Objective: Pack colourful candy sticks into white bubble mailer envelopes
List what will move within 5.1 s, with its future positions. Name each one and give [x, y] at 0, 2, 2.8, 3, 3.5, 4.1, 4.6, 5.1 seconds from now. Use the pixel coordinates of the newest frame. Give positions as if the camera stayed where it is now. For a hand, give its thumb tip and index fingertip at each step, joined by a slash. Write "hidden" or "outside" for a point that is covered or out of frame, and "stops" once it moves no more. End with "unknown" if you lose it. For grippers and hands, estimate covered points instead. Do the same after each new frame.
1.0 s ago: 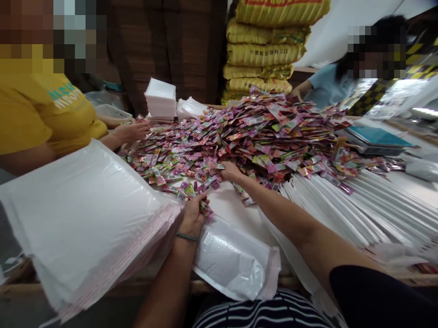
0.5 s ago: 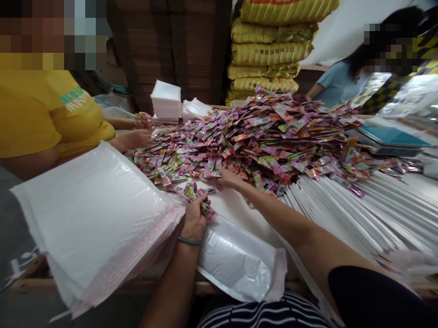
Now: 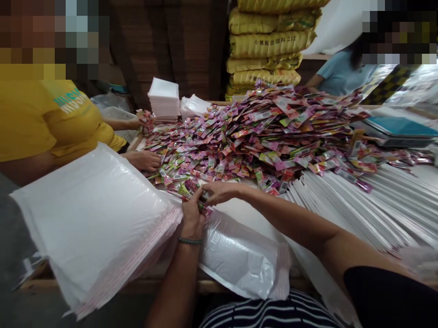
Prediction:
white bubble mailer: [244, 257] hidden [240, 247] [234, 237] [234, 235] [271, 230] [257, 219] [264, 202]
bunch of colourful candy sticks: [203, 200] hidden [332, 258] [307, 288] [315, 276] [331, 253] [263, 212] [271, 191]

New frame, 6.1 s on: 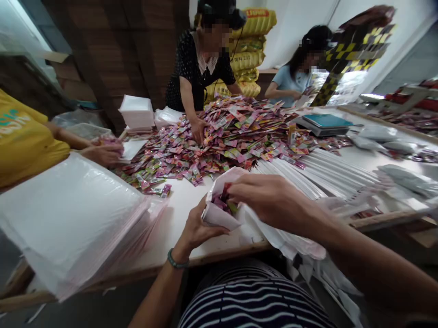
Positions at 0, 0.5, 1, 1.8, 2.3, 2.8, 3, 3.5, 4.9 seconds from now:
white bubble mailer: [223, 205] [227, 208] [234, 214] [216, 239] [221, 241] [222, 235] [220, 238] [218, 241] [222, 251]
left hand: [230, 232]/[219, 199] [229, 233]/[214, 195] [220, 215]/[222, 197] [203, 209]/[204, 205] [207, 198]/[210, 192] [211, 205]/[208, 199] [211, 210]/[209, 200] [201, 212]/[200, 206] [196, 221]/[209, 214]
right hand: [237, 193]/[228, 195] [217, 205]/[220, 212] unknown

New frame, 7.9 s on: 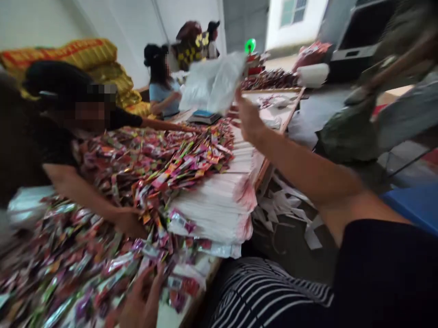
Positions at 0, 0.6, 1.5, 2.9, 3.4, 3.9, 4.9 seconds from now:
white bubble mailer: [214, 84] [236, 123] stops
white bubble mailer: hidden [199, 252] [198, 244] hidden outside [73, 323] [73, 323]
left hand: [169, 276]/[161, 263] [179, 271]/[174, 256] [213, 251]/[213, 243] unknown
right hand: [235, 97]/[225, 130] [219, 251]/[205, 225] [222, 240]/[211, 224] [213, 239]/[211, 235] [182, 273]/[191, 260] [195, 272]/[200, 259] [192, 250]/[182, 245]

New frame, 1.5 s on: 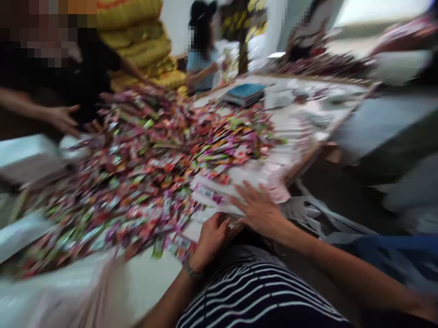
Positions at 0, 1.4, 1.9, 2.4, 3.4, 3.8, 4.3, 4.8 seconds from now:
white bubble mailer: [211, 217] hidden [87, 244] [106, 244] stops
bunch of colourful candy sticks: hidden hidden hidden [166, 259] [166, 259] [166, 259] [163, 271] [164, 263]
right hand: [235, 220]/[227, 202] [225, 216]/[223, 213] [191, 237]/[200, 228] [201, 240]/[208, 230] [203, 221]/[194, 214] [192, 239]/[193, 240] [198, 256]/[199, 256] [193, 249]/[197, 247]

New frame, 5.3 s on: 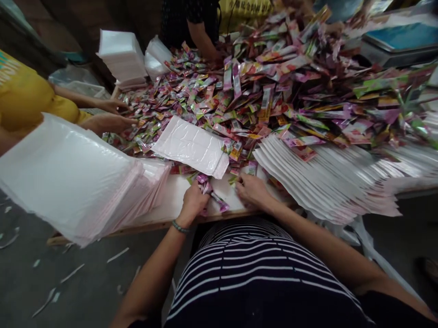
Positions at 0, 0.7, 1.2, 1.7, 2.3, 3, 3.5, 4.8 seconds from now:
bunch of colourful candy sticks: [204, 187] [208, 197] [190, 166] [172, 179] [188, 200] [188, 202] [188, 203] [224, 187]
left hand: [208, 195]/[207, 185] [219, 190]/[213, 184] [199, 168]/[195, 163] [183, 186]/[174, 180] [201, 200]/[194, 196] unknown
right hand: [234, 185]/[233, 187] [221, 195]/[210, 191] [233, 155]/[226, 150] [248, 189]/[245, 184] [247, 192]/[240, 189] [229, 197]/[225, 197] [205, 209]/[206, 208] [216, 198]/[218, 191]

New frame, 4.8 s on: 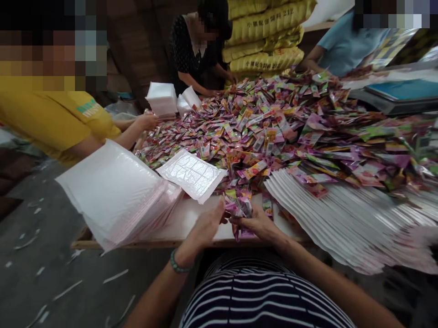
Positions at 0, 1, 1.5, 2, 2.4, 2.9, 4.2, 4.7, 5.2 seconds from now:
white bubble mailer: [192, 175] [191, 160] [201, 166] [211, 183] [214, 169] [198, 147] hidden hidden hidden
bunch of colourful candy sticks: [239, 210] [220, 188] [234, 199] [229, 198] hidden hidden hidden hidden hidden
left hand: [224, 199]/[234, 212] [204, 186]/[209, 182] [220, 191]/[226, 180] [220, 187]/[224, 179] [202, 145]/[208, 151] [170, 125]/[175, 131] unknown
right hand: [231, 219]/[233, 213] [228, 193]/[221, 186] [223, 193]/[228, 190] [221, 186]/[226, 189] [228, 174]/[233, 173] [230, 159]/[223, 155] [216, 203]/[214, 200] [239, 220]/[238, 220] [237, 216]/[234, 213]

